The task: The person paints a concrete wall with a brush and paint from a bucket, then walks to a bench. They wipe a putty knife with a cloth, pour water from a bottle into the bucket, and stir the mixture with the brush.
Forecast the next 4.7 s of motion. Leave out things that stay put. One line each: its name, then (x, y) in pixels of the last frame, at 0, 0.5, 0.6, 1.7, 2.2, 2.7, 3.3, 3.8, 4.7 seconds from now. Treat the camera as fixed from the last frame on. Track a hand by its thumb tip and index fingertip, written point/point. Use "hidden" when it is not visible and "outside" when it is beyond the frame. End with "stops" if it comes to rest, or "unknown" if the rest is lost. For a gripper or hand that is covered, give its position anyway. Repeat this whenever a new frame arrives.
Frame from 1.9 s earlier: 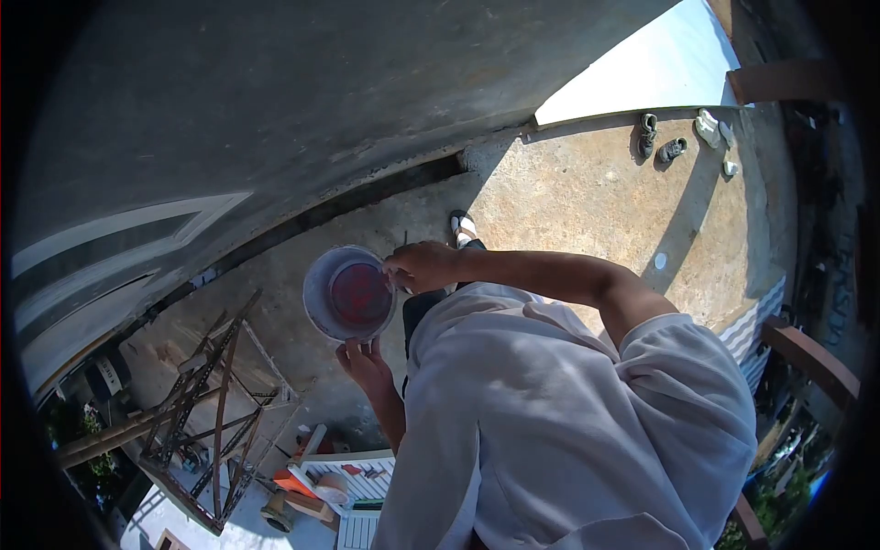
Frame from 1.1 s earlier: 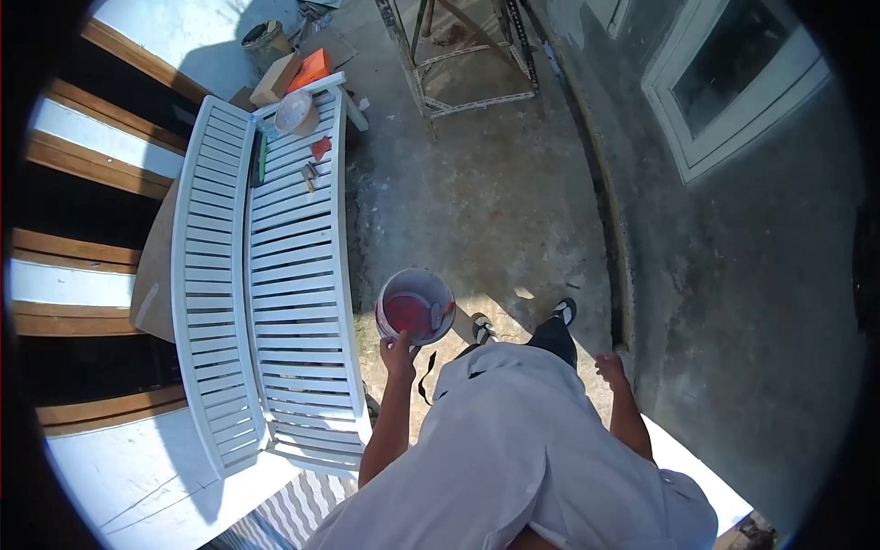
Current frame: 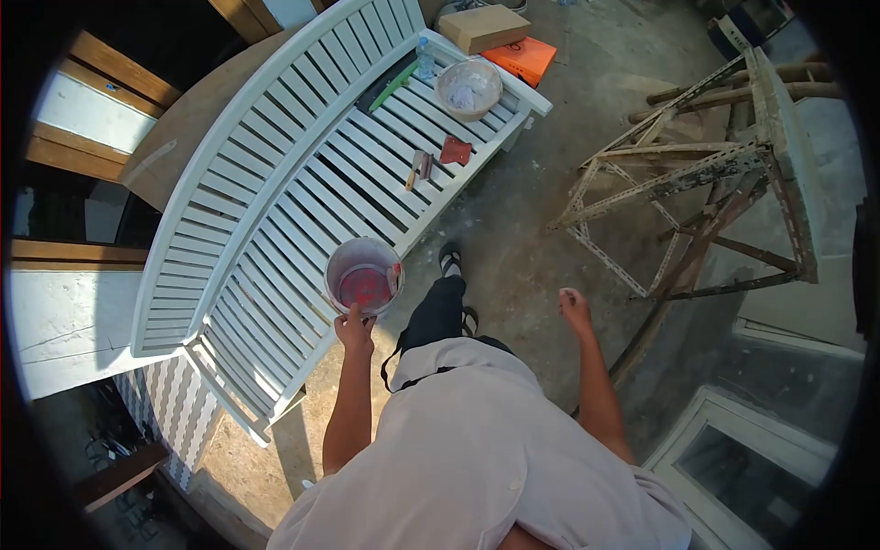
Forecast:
red-stained paint bucket: (364, 278) (387, 161) (392, 135) (412, 115) (414, 116) (414, 118) (419, 111) stops
wooden-handled paintbrush: (395, 279) (411, 139) (413, 112) (434, 77) (434, 77) (434, 77) (434, 77) (432, 85) (407, 95)
twisted paint-coated plastic bag: (467, 92) (467, 92) (467, 92) (458, 92) (459, 86) (484, 48) (478, 59) (472, 62) (460, 69)
left hand: (355, 302)/(349, 310) (380, 172)/(372, 185) (387, 146)/(378, 158) (394, 123)/(388, 127) (396, 122)/(390, 128) (397, 123)/(389, 132) (401, 116)/(394, 121) (443, 101)/(436, 99) (402, 105)/(399, 107)
right hand: (560, 294)/(560, 295) (570, 245)/(572, 252) (571, 217)/(572, 225) (471, 106)/(464, 108) (467, 98)/(463, 98) (486, 50)/(483, 55) (479, 48)/(473, 56) (468, 57)/(463, 67) (455, 67)/(453, 80)

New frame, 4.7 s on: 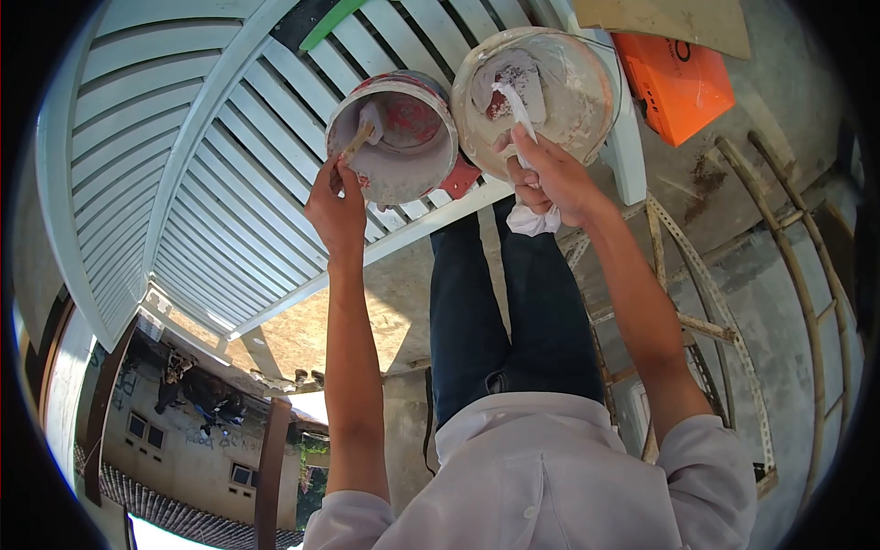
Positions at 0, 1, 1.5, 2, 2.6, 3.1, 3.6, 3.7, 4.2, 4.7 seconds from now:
twisted paint-coated plastic bag: (528, 162) (556, 147) (553, 138) (538, 147) (544, 136) (546, 141) (561, 159) (558, 152) (482, 180) (423, 189)
left hand: (346, 163)/(340, 154) (560, 189)/(524, 121) (561, 174)/(558, 182) (529, 163)/(545, 181) (537, 169)/(537, 173) (535, 182)/(541, 182) (552, 181)/(563, 200) (551, 182)/(561, 201) (476, 208)/(498, 203) (426, 215)/(447, 222)
right hand: (522, 122)/(497, 154) (579, 118)/(521, 134) (561, 132)/(524, 133) (568, 163)/(551, 144) (547, 157)/(531, 159) (539, 164)/(528, 174) (551, 171)/(530, 180) (547, 169)/(524, 178) (483, 203)/(461, 202) (417, 204)/(412, 215)

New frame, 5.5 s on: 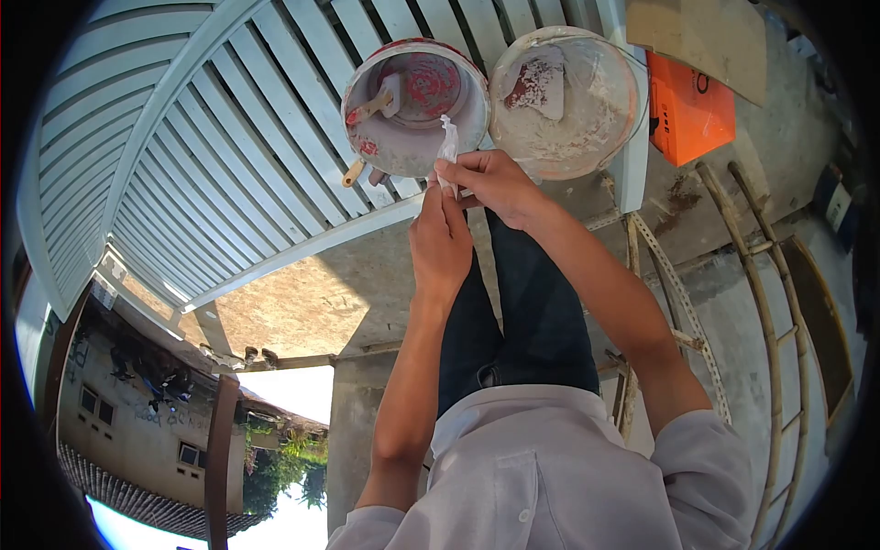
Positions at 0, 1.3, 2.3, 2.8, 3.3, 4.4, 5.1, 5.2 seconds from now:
left hand: (450, 193)/(453, 193) (438, 188)/(458, 201) (436, 190)/(455, 207) (454, 196)/(460, 197) (467, 203)/(471, 205) (472, 208)/(474, 204) (453, 197)/(473, 209) (455, 200)/(473, 211)
right hand: (438, 162)/(433, 182) (454, 155)/(428, 165) (445, 186)/(425, 194) (451, 176)/(439, 185) (453, 149)/(444, 165) (455, 135)/(450, 146) (447, 163)/(435, 177) (443, 158)/(436, 174)

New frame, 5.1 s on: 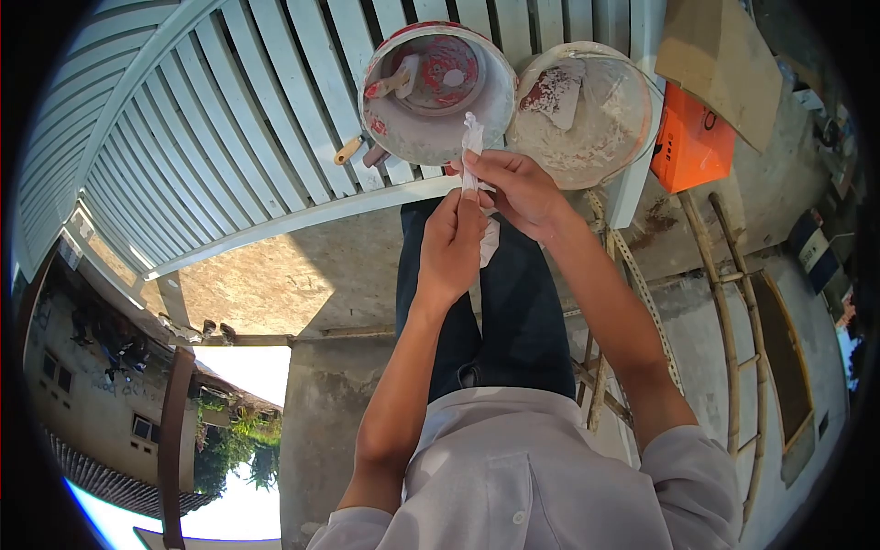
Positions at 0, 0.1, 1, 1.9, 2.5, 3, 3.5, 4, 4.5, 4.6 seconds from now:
right hand: (471, 156)/(452, 168) (467, 151)/(454, 165) (467, 128)/(463, 146) (467, 138)/(456, 155) (467, 124)/(460, 144) (471, 130)/(460, 152) (483, 136)/(463, 148) (481, 134)/(474, 144) (481, 127)/(477, 136) (482, 126)/(477, 135)

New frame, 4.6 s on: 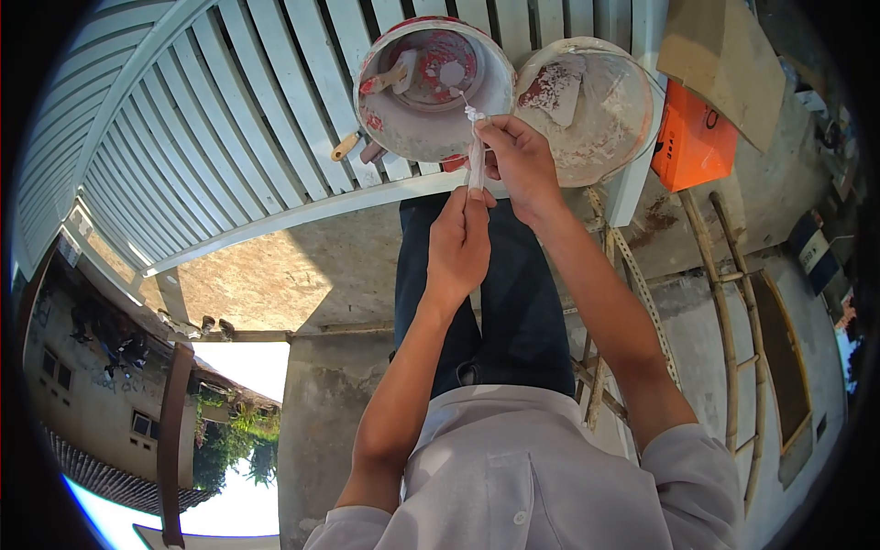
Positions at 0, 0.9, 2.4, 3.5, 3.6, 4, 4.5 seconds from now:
twisted paint-coated plastic bag: (477, 159) (471, 155) (472, 144) (464, 154) (460, 156) (460, 156) (469, 145)
left hand: (476, 194)/(488, 207) (473, 193)/(478, 198) (477, 176)/(492, 178) (449, 163)/(478, 178) (456, 168)/(480, 178) (467, 175)/(485, 171) (467, 183)/(476, 170)
right hand: (479, 122)/(474, 131) (550, 131)/(548, 145) (478, 126)/(464, 146) (467, 164)/(447, 168) (468, 162)/(451, 167) (471, 157)/(456, 166) (459, 178)/(453, 173)

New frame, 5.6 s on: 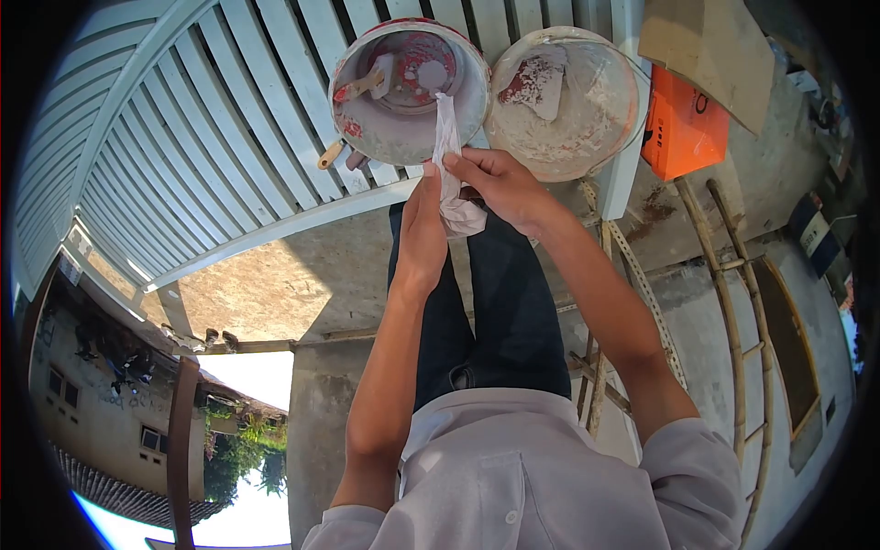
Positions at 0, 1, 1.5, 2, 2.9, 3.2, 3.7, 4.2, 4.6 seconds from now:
twisted paint-coated plastic bag: (448, 158) (443, 139) (454, 144) (441, 140) (445, 155) (442, 154) stops
left hand: (430, 170)/(449, 160) (441, 165)/(460, 179) (441, 176)/(458, 193) (450, 184)/(454, 194) (464, 209)/(461, 207) (464, 211)/(459, 212) (464, 214)/(460, 217) (449, 211)/(451, 209) (458, 219)/(456, 218)
right hand: (448, 156)/(432, 174) (450, 155)/(426, 164) (448, 163)/(426, 170) (432, 141)/(425, 162) (434, 126)/(427, 149) (433, 124)/(422, 146) (436, 123)/(426, 143) (435, 152)/(423, 172) (437, 161)/(440, 191)

